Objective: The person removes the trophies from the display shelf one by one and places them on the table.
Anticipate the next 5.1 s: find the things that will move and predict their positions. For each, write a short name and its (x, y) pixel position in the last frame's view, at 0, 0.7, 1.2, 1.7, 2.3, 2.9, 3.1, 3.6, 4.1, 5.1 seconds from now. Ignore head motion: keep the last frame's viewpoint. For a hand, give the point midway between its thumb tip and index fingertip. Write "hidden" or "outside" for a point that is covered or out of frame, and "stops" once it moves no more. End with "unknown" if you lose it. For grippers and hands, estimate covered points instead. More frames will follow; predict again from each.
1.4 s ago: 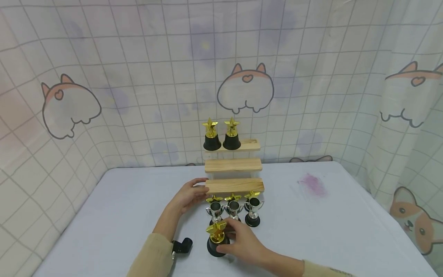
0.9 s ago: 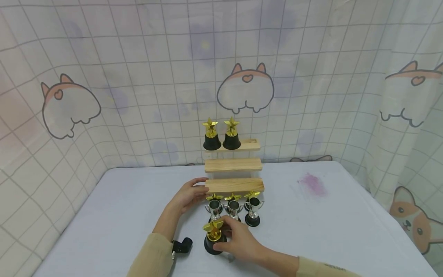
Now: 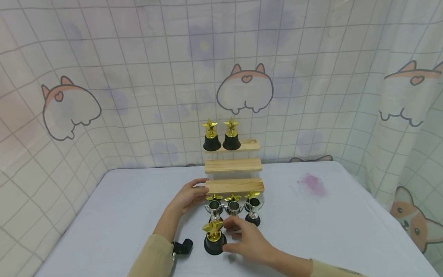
right hand: (221, 232) (232, 234) (235, 210) (240, 179) (239, 151) (237, 137) (236, 136) (231, 135) stops

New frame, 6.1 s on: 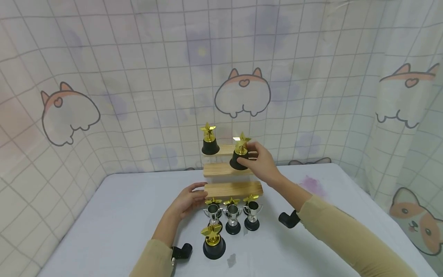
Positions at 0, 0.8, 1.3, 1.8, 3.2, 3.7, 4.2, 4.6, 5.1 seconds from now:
gold star trophy with black base: (240, 153) (249, 176) (250, 185) (247, 197) (242, 236) (241, 243) (238, 244) stops
right hand: (240, 152) (248, 174) (248, 184) (246, 195) (241, 229) (239, 237) stops

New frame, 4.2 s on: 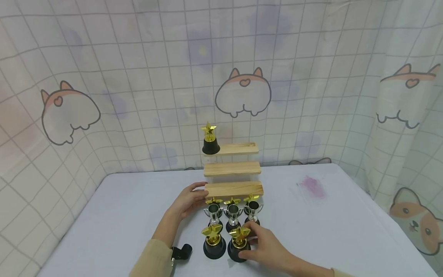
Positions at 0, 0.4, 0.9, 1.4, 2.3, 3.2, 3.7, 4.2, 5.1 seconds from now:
right hand: (237, 238) (236, 235) (236, 235) (245, 234) (250, 208) (243, 172) (237, 155) (227, 146) (217, 140)

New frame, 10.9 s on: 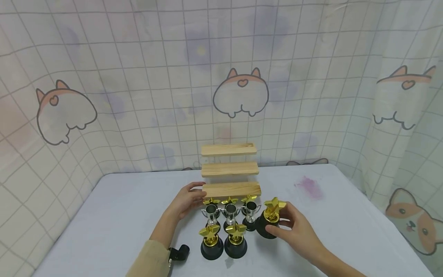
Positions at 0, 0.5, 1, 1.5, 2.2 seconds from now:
gold star trophy with black base: (270, 219) (265, 234) (262, 237) stops
right hand: (265, 213) (261, 226) (258, 232) stops

